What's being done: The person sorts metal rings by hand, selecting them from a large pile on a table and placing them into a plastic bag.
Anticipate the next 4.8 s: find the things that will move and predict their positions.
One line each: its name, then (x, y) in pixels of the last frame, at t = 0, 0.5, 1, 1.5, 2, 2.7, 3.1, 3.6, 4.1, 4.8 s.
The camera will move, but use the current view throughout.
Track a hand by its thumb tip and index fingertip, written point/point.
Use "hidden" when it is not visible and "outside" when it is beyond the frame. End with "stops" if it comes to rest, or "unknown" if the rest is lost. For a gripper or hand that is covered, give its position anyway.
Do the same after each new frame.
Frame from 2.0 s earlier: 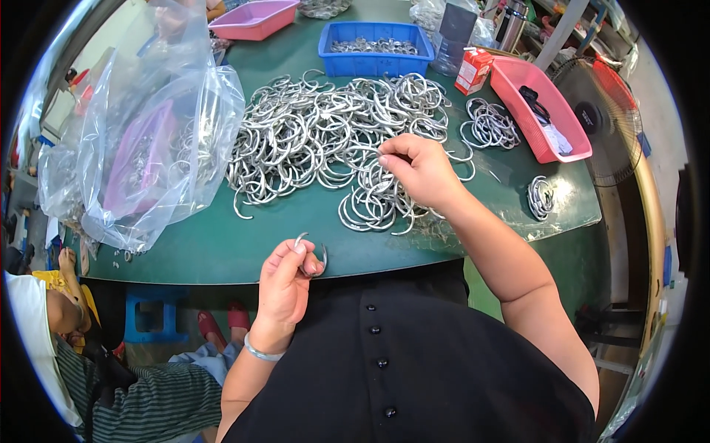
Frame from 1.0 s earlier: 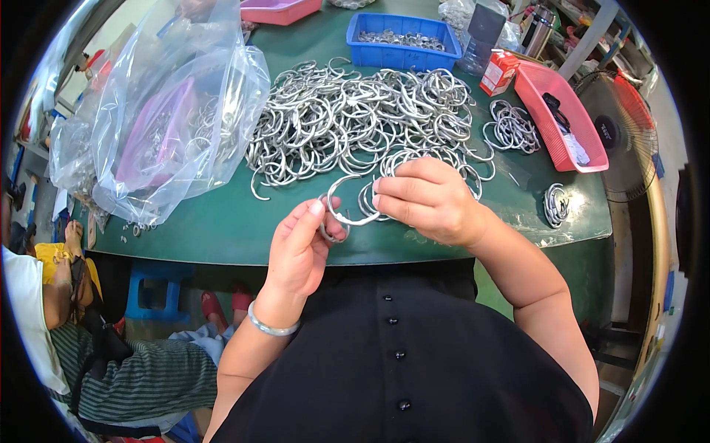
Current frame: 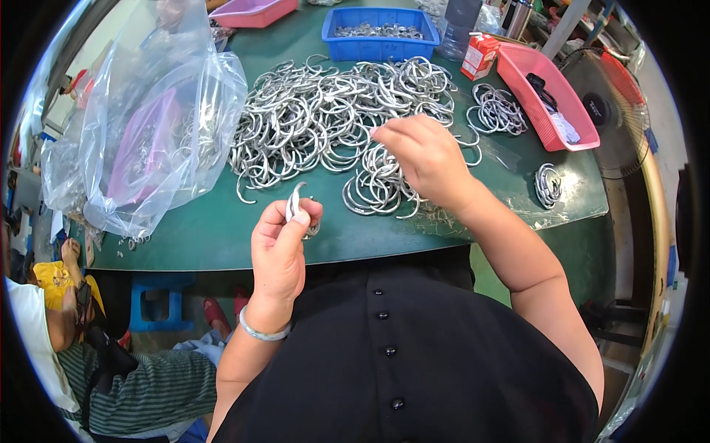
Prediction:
bunch of open silver metal rings: (300, 213) (308, 221) (306, 227) (306, 232) (306, 233) (309, 233) (310, 232) (311, 233) (302, 238) (324, 199)
open silver metal ring: hidden hidden hidden hidden hidden hidden hidden hidden (417, 141) (361, 177)
left hand: (301, 212)/(305, 209) (299, 217)/(302, 214) (299, 221)/(303, 221) (297, 225)/(299, 227) (297, 227)/(299, 226) (299, 226)/(303, 226) (301, 225)/(305, 225) (301, 224)/(303, 226) (291, 230)/(295, 232) (328, 200)/(327, 188)
right hand: (397, 148)/(382, 136) (393, 168)/(381, 158) (388, 193)/(389, 189) (397, 149)/(397, 146) (407, 131)/(406, 130) (414, 140)/(417, 141) (426, 137)/(428, 139) (429, 140)/(428, 137) (414, 128)/(413, 125) (381, 163)/(381, 167)

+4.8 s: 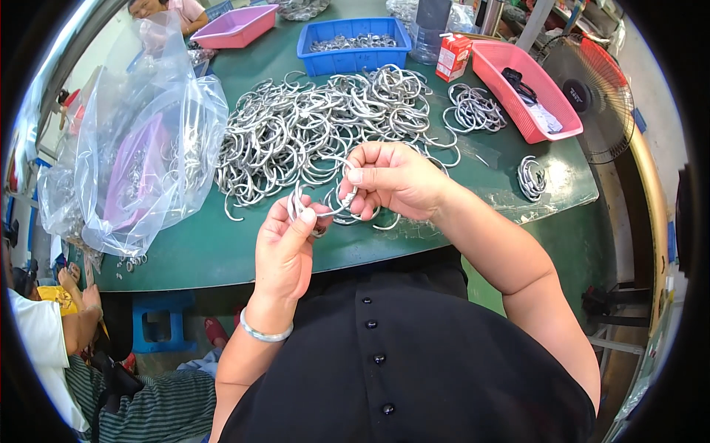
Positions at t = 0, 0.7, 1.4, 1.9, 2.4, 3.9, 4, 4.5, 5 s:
bunch of open silver metal rings: (303, 212) (305, 210) (298, 214) (295, 217) (298, 223) (303, 221) (303, 220) (307, 223) (301, 235)
open silver metal ring: (335, 187) (340, 192) (328, 207) (328, 213) hidden hidden hidden hidden hidden
left hand: (307, 212)/(306, 201) (307, 208)/(307, 201) (291, 209)/(295, 203) (298, 217)/(298, 208) (282, 220)/(286, 216) (308, 217)/(308, 202) (308, 217)/(308, 201) (303, 219)/(302, 208) (292, 229)/(297, 218)
right hand: (354, 172)/(354, 176) (366, 173)/(360, 185) (365, 207)/(361, 211) (358, 214)/(355, 218) (406, 150)/(400, 140) (393, 188)/(391, 171) (394, 190)/(392, 175) (406, 163)/(399, 154) (425, 150)/(418, 147)

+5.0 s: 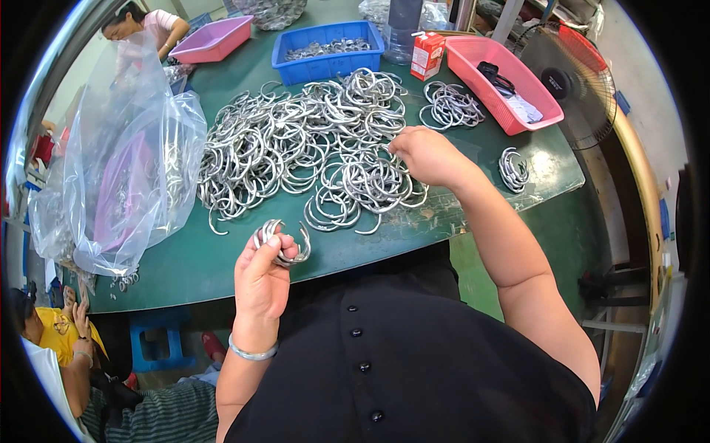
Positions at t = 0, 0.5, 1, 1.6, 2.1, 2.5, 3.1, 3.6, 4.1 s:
bunch of open silver metal rings: (282, 244) (276, 245) (271, 252) (275, 254) (274, 249) (272, 238) (260, 240) (258, 234) (262, 239)
open silver metal ring: hidden hidden (379, 199) (386, 196) (357, 196) (334, 186) (324, 187) (294, 218) (284, 224)
left hand: (273, 239)/(277, 228) (263, 242)/(269, 232) (260, 245)/(266, 237) (262, 246)/(270, 240) (265, 243)/(270, 234) (267, 232)/(272, 224) (256, 233)/(260, 226) (252, 227)/(258, 218) (255, 232)/(263, 221)
right hand: (401, 150)/(394, 147) (398, 214)/(393, 204) (397, 184)/(392, 177) (390, 185)/(386, 183) (354, 175)/(359, 189) (337, 167)/(339, 175) (321, 175)/(319, 176) (295, 192)/(305, 203) (276, 200)/(291, 209)

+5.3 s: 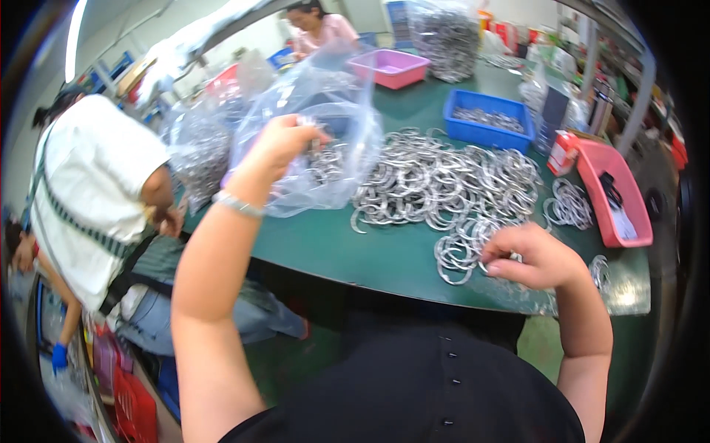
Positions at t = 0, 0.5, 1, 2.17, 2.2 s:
left hand: (322, 133)/(320, 131) (304, 135)/(302, 133) (329, 129)/(326, 128) (341, 214)/(339, 169) (343, 212)/(342, 168)
right hand: (493, 270)/(491, 263) (477, 298)/(475, 287) (474, 312)/(471, 300) (464, 298)/(459, 288) (464, 298)/(460, 288)

